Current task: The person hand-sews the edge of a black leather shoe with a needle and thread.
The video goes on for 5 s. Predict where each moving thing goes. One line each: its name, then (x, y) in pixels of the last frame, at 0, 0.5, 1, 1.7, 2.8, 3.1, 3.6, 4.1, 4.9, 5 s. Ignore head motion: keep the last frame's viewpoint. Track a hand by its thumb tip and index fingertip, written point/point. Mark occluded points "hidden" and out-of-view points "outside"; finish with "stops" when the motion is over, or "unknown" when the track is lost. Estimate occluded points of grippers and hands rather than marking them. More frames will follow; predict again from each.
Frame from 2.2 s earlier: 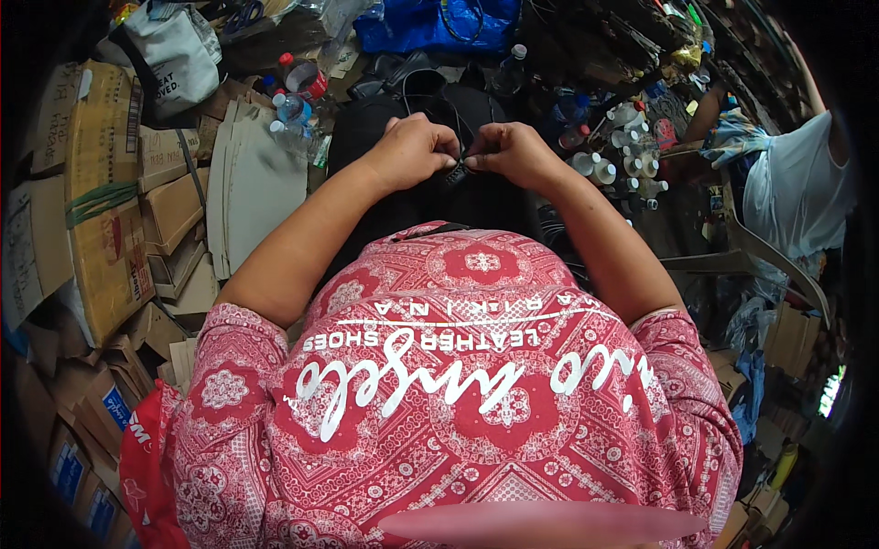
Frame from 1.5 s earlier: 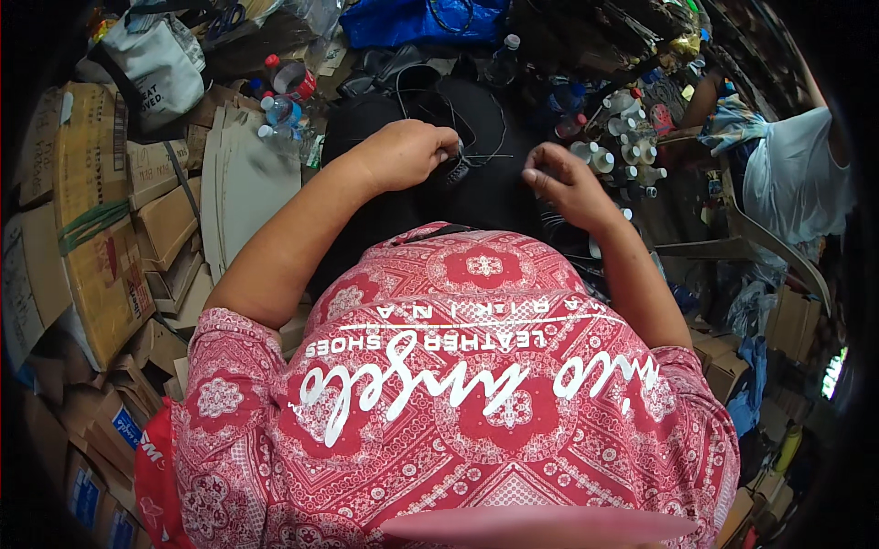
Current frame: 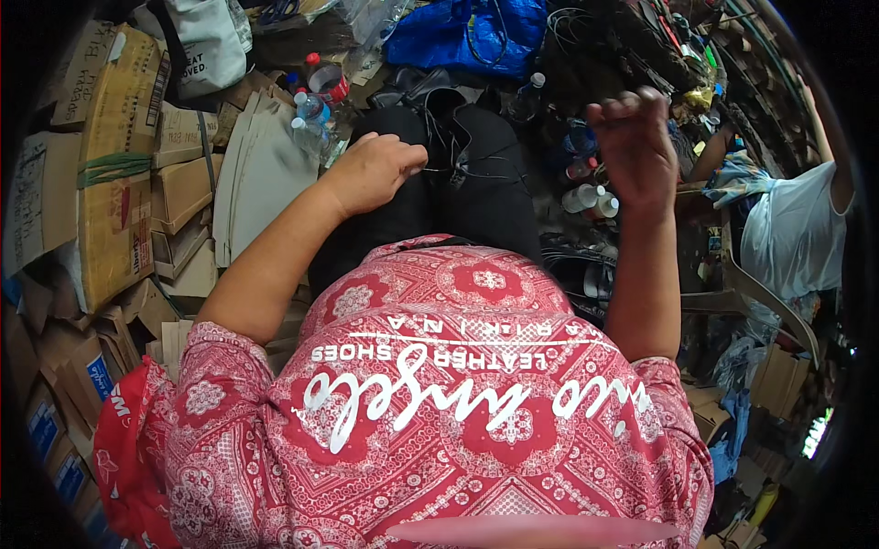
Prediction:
needle and thread: (481, 170) (452, 166) (474, 168) (450, 171) (483, 174) (480, 176) (482, 176) (478, 177) (469, 176) (464, 176)
left hand: (408, 169)/(413, 170) (405, 177)/(411, 178) (370, 98)/(381, 114) (173, 176)/(168, 169) (471, 172)/(474, 166) (464, 174)/(478, 172) (460, 181)/(479, 177) (467, 173)/(477, 160) (371, 67)/(360, 102) (379, 61)/(367, 94)
right hand: (648, 104)/(635, 98) (467, 166)/(479, 161) (586, 98)/(547, 87) (664, 258)/(666, 254) (497, 182)/(489, 172) (495, 194)/(488, 183) (505, 185)/(488, 182) (489, 187)/(484, 176) (571, 238)/(585, 247) (563, 236)/(578, 246)

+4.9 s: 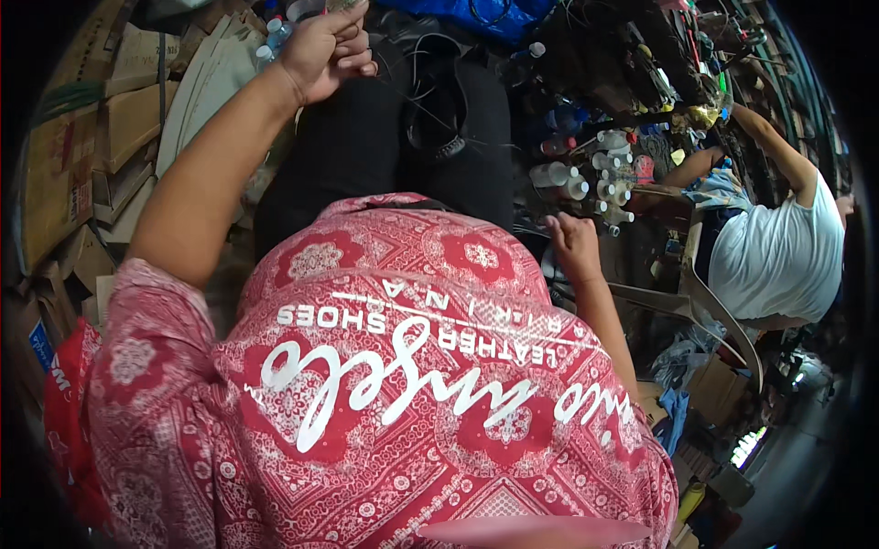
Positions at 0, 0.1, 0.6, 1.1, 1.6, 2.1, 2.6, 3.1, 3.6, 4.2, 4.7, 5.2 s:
black leather shoe: (438, 96) (438, 96) (438, 96) (438, 95) (457, 88) (474, 75) (458, 74) (430, 71) (437, 81) (446, 86) (424, 83) (426, 86)
needle and thread: (446, 132) (441, 131) (428, 119) (440, 125) (454, 132) (466, 113) (468, 94) (437, 77) (409, 80) (473, 137) (471, 121) (467, 126)
left hand: outside/(343, 32) outside/(354, 24) (278, 28)/(284, 41) (399, 122)/(407, 100) (415, 129)/(421, 101) (427, 101)/(431, 81) (398, 106)/(400, 101) (382, 96)/(385, 98) (410, 68)/(416, 55) (445, 154)/(440, 132) (433, 109)/(458, 102) (436, 115)/(459, 105)
right hand: (540, 214)/(552, 226) (533, 211)/(546, 224) (592, 189)/(588, 184) (460, 124)/(470, 96) (477, 140)/(481, 137) (491, 125)/(492, 127) (469, 139)/(477, 134) (450, 121)/(455, 113) (458, 125)/(468, 121) (488, 149)/(501, 148) (494, 140)/(482, 122) (494, 138)/(483, 126)

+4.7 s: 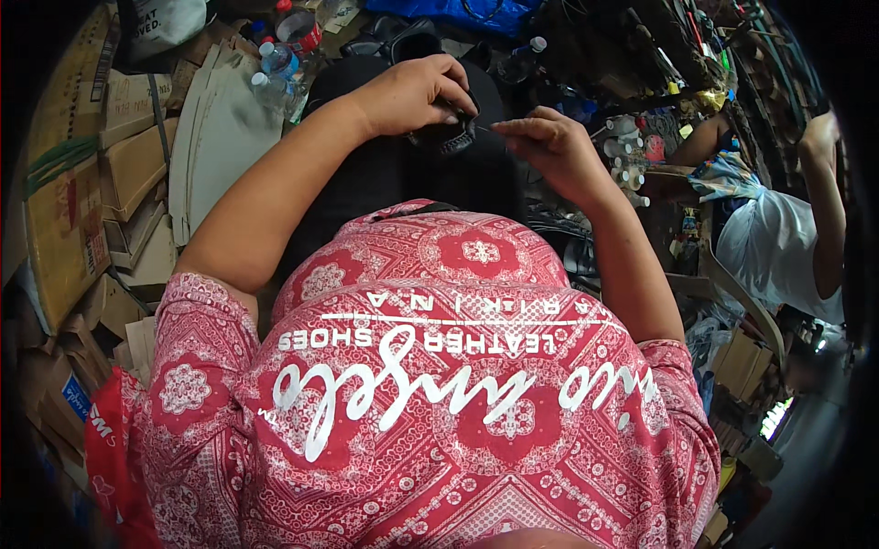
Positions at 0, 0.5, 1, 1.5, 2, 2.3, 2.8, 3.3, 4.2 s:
needle and thread: (486, 129) (483, 134) (478, 132) (477, 134) (476, 136) (461, 132) stops
left hand: (447, 121)/(470, 111) (450, 126)/(471, 113) (454, 127)/(474, 115) (446, 102)/(471, 96) (419, 133)/(443, 121) (420, 132)/(434, 127) (435, 130)/(452, 125) (448, 125)/(456, 121) (435, 132)/(444, 123)
right hand: (511, 145)/(498, 128) (511, 143)/(498, 132) (509, 141)/(497, 130) (496, 144)/(485, 129) (510, 163)/(491, 141) (508, 163)/(488, 143) (507, 139)/(489, 133) (499, 140)/(479, 131) (491, 142)/(476, 128)

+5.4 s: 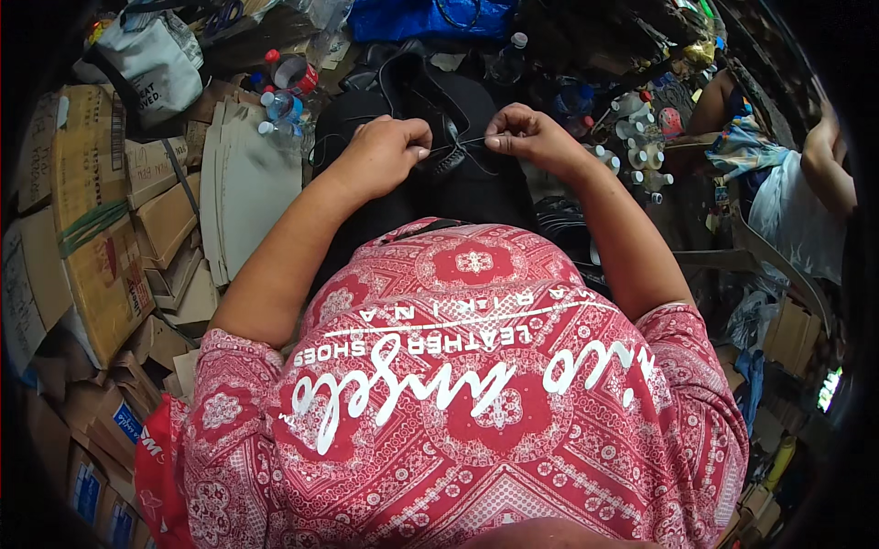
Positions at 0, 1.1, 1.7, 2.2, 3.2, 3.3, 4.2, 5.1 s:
needle and thread: (460, 144) (442, 149) (402, 158) (418, 142) (447, 143) (446, 145) (411, 157) (420, 145)
left hand: (423, 153)/(420, 146) (338, 162)/(350, 159) (276, 137)/(300, 163) (162, 185)/(158, 176) (429, 148)/(444, 141) (428, 148)/(445, 141) (354, 193)/(353, 172) (257, 100)/(263, 132)
right hand: (487, 151)/(487, 141) (518, 147)/(511, 144) (552, 120)/(553, 135) (651, 206)/(650, 199) (466, 158)/(456, 148) (467, 158)/(456, 149) (575, 118)/(554, 112) (564, 191)/(577, 198)

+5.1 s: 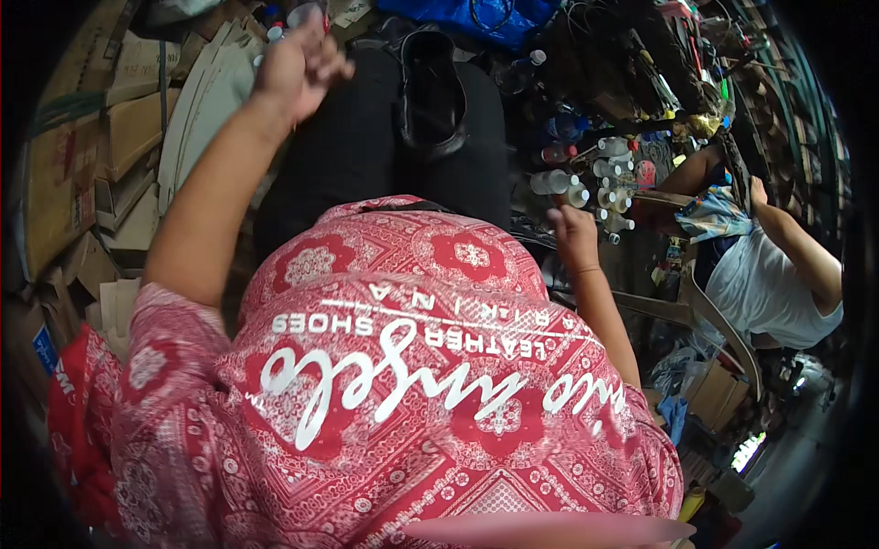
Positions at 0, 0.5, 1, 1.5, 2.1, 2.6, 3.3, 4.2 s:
needle and thread: (439, 125) (484, 142) (483, 149) (480, 132) stops
left hand: (301, 16)/(289, 53) (439, 105)/(448, 84) (474, 126)/(475, 103) (459, 120)/(466, 112) (445, 128)/(467, 118) (455, 135)/(477, 125) stops
right hand: (548, 212)/(557, 222) (546, 129)/(546, 117) (491, 167)/(498, 166) (503, 155)/(493, 136) (501, 146)/(491, 138) stops

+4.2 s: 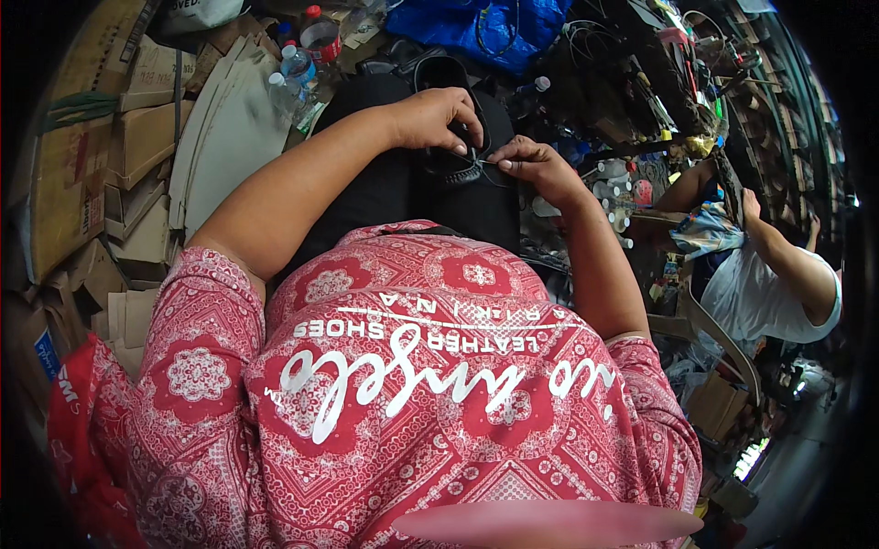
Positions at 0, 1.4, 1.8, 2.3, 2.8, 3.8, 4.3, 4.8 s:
black leather shoe: (450, 119) (446, 125) (444, 126) (441, 124) (440, 127) (434, 123) stops
left hand: (456, 156)/(476, 144) (427, 158)/(445, 153) (427, 158)/(443, 156) (445, 153)/(457, 149) (441, 165)/(447, 149) stops
right hand: (499, 168)/(489, 162) (498, 174)/(483, 164) (497, 174)/(481, 164) (490, 175)/(475, 161) (482, 172)/(474, 156) (528, 180)/(527, 172) (507, 197)/(511, 188) (528, 146)/(525, 133)

